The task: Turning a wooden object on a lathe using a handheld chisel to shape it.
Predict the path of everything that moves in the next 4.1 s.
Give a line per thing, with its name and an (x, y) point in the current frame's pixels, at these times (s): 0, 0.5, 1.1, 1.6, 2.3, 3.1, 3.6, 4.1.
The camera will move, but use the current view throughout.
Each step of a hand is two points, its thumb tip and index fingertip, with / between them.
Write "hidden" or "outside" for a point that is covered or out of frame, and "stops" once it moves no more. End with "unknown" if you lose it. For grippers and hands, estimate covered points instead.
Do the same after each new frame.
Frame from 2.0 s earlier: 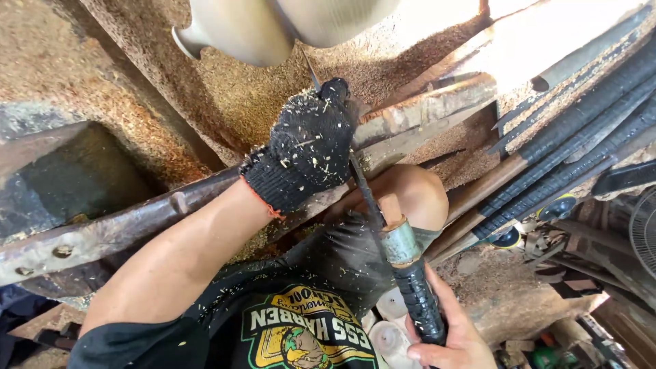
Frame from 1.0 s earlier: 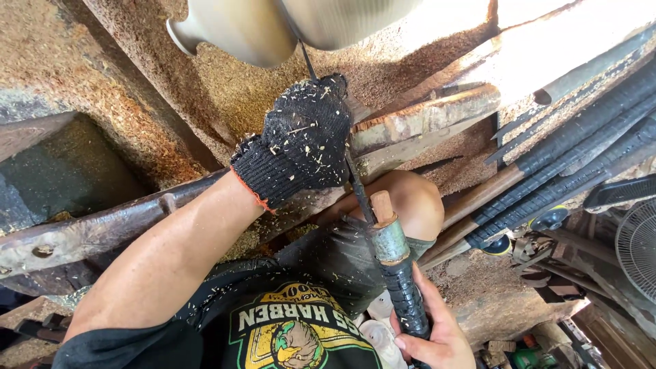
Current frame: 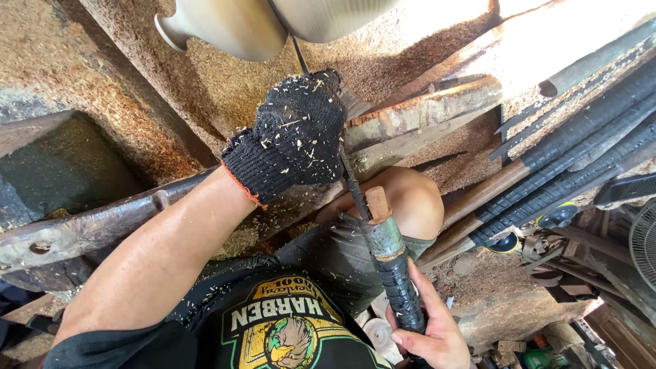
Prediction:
long chisel with black-wrapped handle: (380, 228) (381, 230) (381, 232) (378, 234) (380, 238) (472, 181) (491, 217) (521, 275)
left hand: (298, 157)/(297, 143) (297, 158)/(297, 143) (298, 157)/(299, 143) (311, 146)/(314, 128) (328, 153)/(339, 122) (267, 201)/(242, 171) (251, 50)/outside (269, 43)/outside
right hand: (393, 338)/(410, 266) (395, 339)/(409, 266) (391, 350)/(407, 271) (388, 350)/(405, 269) (395, 347)/(409, 271) (523, 219)/(507, 219) unknown

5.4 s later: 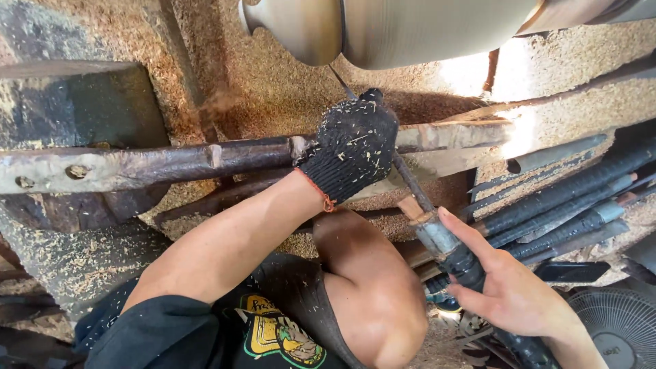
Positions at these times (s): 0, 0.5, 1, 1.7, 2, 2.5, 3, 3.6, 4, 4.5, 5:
long chisel with black-wrapped handle: (432, 228) (423, 228) (416, 230) (422, 227) (416, 228) (413, 227) (414, 230) (428, 222) (419, 226) (416, 230) (431, 221)
right hand: (451, 289)/(442, 211) (437, 287)/(434, 211) (425, 287)/(433, 218) (438, 286)/(437, 210) (427, 286)/(432, 213) (423, 284)/(429, 211) (427, 285)/(431, 213) (446, 282)/(441, 209) (437, 285)/(435, 215) (430, 285)/(431, 215) (452, 282)/(443, 206)

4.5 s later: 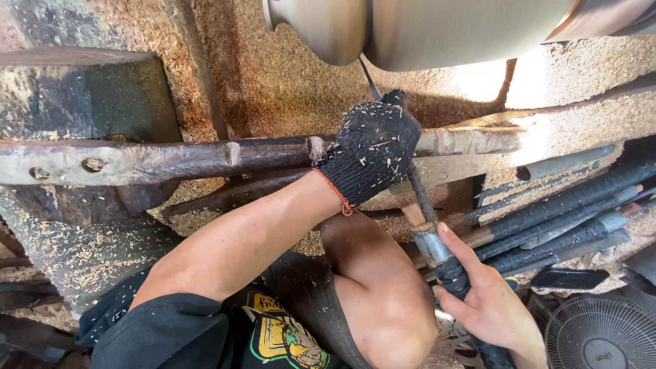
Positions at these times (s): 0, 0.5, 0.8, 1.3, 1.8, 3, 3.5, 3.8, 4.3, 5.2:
long chisel with black-wrapped handle: (429, 237) (445, 228) (441, 228) (427, 229) (423, 231) (431, 230) (438, 227) (428, 229) (420, 236) (417, 225)
left hand: (400, 145)/(399, 127) (403, 143)/(398, 136) (403, 144)/(397, 136) (401, 147)/(397, 133) (399, 145)/(397, 130) (400, 148)/(395, 134) (402, 143)/(397, 134) (400, 145)/(396, 134) (389, 151)/(387, 132) (387, 151)/(383, 137)
right hand: (439, 291)/(444, 221) (461, 289)/(456, 213) (456, 287)/(452, 214) (437, 285)/(436, 215) (426, 283)/(432, 218) (443, 288)/(441, 220) (450, 283)/(446, 214) (439, 285)/(439, 219) (428, 291)/(432, 221) (425, 279)/(428, 213)

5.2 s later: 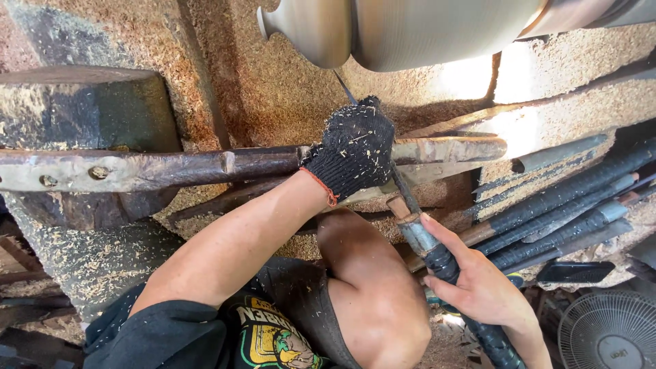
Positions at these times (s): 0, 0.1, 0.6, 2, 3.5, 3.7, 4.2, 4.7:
long chisel with black-wrapped handle: (415, 228) (415, 227) (403, 231) (396, 227) (417, 228) (416, 227) (415, 230) (413, 232)
left hand: (381, 159)/(377, 146) (382, 159)/(378, 145) (378, 160)/(377, 143) (378, 155)/(373, 142) (378, 149)/(374, 130) (381, 148)/(377, 131) (378, 145)/(374, 131) (378, 152)/(372, 133)
right hand: (427, 280)/(425, 215) (426, 281)/(424, 214) (412, 283)/(412, 219) (410, 277)/(408, 217) (432, 282)/(425, 220) (431, 280)/(424, 220) (430, 284)/(426, 225) (429, 287)/(426, 225)

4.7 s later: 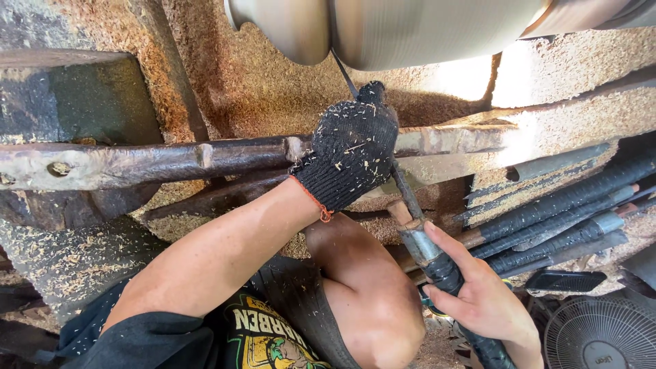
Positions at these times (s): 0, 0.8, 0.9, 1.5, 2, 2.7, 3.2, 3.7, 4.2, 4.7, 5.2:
long chisel with black-wrapped handle: (416, 235) (428, 228) (427, 227) (411, 252) (416, 280) (421, 308) (369, 299) (358, 268) (345, 258) (354, 255) (361, 249)
left hand: (383, 147)/(378, 126) (384, 145)/(381, 125) (386, 144)/(383, 123) (375, 150)/(393, 125) (409, 57)/outside (371, 111)/(369, 34) (304, 181)/(323, 131) (368, 156)/(410, 123) (366, 158)/(388, 126) (368, 158)/(381, 132) (369, 154)/(373, 138)
right hand: (429, 291)/(429, 226) (441, 287)/(432, 213) (440, 287)/(433, 217) (413, 317)/(424, 241) unknown

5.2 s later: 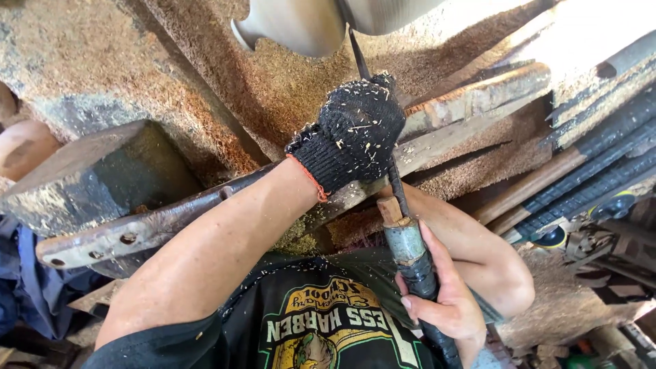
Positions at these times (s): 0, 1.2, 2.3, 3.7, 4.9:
long chisel with black-wrapped handle: (403, 232) (406, 229) (384, 242) (408, 222) (403, 227)
left hand: (380, 146)/(379, 130) (384, 139)/(381, 126) (378, 154)/(379, 132) (385, 132)/(383, 121) (389, 139)/(391, 119)
right hand: (405, 306)/(422, 226) (412, 302)/(427, 221) (381, 317)/(406, 242) (418, 288)/(432, 215) (405, 304)/(433, 223)

